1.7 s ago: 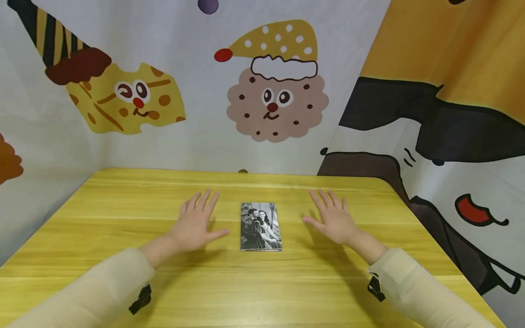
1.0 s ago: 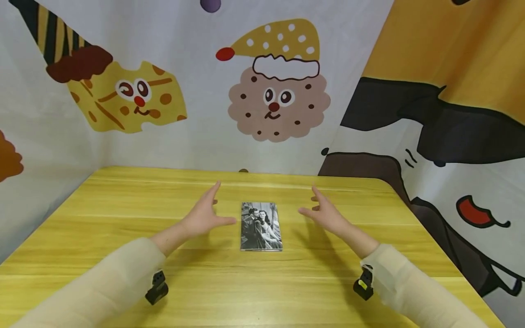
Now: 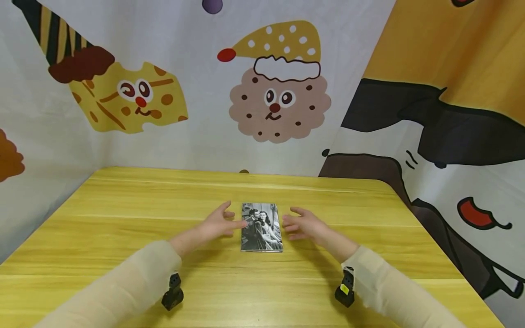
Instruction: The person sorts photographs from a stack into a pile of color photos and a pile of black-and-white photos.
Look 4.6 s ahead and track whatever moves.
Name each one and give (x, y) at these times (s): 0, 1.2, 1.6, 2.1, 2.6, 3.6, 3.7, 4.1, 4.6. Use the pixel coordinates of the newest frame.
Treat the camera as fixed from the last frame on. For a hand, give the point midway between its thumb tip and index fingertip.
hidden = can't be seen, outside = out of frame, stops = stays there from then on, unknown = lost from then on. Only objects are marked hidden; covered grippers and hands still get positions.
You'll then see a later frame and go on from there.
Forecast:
black-and-white photo of a couple: (262, 227) (261, 223) (263, 219) (261, 217) (254, 214) (228, 213) (225, 213) (215, 215) (208, 221)
left hand: (238, 213) (245, 212) (243, 215) (242, 214) (235, 212) (210, 210) (207, 210) (197, 212) (192, 216)
right hand: (289, 213) (284, 214) (284, 216) (280, 217) (273, 214) (249, 213) (245, 213) (235, 214) (229, 222)

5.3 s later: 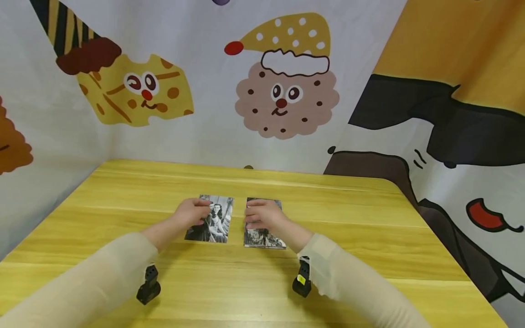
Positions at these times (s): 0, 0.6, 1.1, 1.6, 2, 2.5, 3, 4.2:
black-and-white hot-air balloon photo: (265, 225) (265, 225) (265, 225) (265, 225) (265, 221) (269, 216) (268, 214) (246, 207)
left hand: (210, 207) (233, 208) (243, 215) (247, 217) (248, 216) (249, 211) (250, 209) (228, 200)
right hand: (247, 207) (275, 208) (286, 213) (287, 213) (287, 212) (288, 213) (286, 211) (265, 203)

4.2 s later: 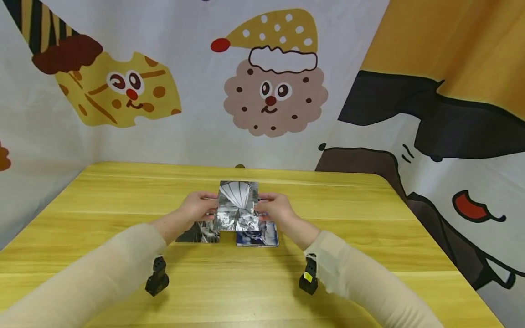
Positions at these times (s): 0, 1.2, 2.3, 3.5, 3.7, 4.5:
black-and-white hot-air balloon photo: (238, 206) (219, 206) (204, 212) (201, 218) stops
left hand: (219, 200) (201, 202) (188, 205) (205, 203) (214, 204) (237, 214)
right hand: (257, 202) (240, 202) (225, 210) (247, 203) (257, 201) (277, 211)

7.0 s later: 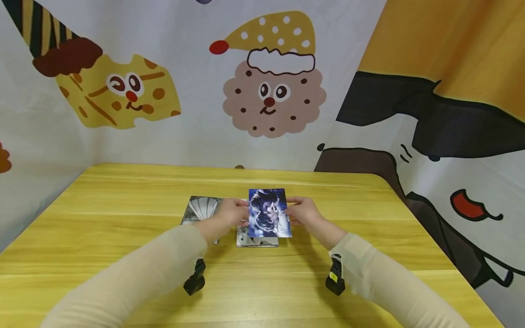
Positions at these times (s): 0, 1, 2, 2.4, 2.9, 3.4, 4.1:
blue anime picture: (269, 213) (288, 214) (301, 219) stops
left hand: (250, 211) (268, 212) (282, 217) (287, 217) (279, 207) (254, 200) (234, 209)
right hand: (287, 206) (306, 210) (318, 215) (320, 216) (315, 215) (297, 209) (280, 212)

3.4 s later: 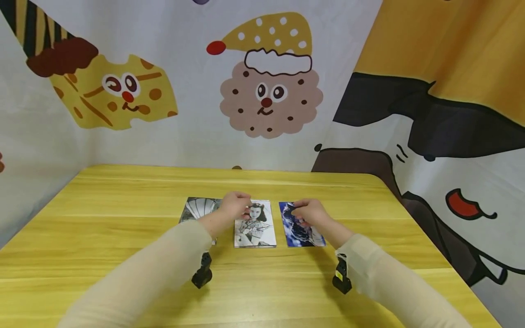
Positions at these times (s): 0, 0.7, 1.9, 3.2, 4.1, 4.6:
black-and-white portrait of a woman: (255, 223) (255, 223) (256, 216) (246, 210) (226, 210) (218, 210)
left hand: (252, 200) (232, 210) (238, 208) (228, 203) (210, 204) (200, 204)
right hand: (294, 209) (277, 213) (275, 209) (265, 204) (246, 203) (238, 204)

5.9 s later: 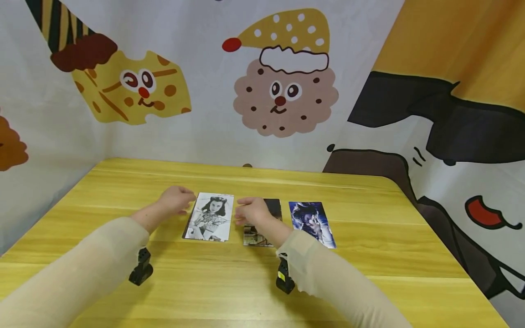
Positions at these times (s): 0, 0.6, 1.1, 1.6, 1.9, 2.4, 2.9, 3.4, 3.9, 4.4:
color photo of an outdoor scene: (263, 223) (263, 223) (263, 223) (263, 223) (263, 223) (270, 226) (273, 219) (272, 214) (276, 214) (283, 214)
left hand: (194, 197) (221, 201) (243, 209) (245, 213) (245, 212) (246, 211) (248, 207) (248, 202) (253, 201) (260, 201)
right hand: (237, 206) (266, 203) (283, 205) (286, 211) (284, 212) (285, 211) (285, 207) (284, 203) (288, 202) (296, 202)

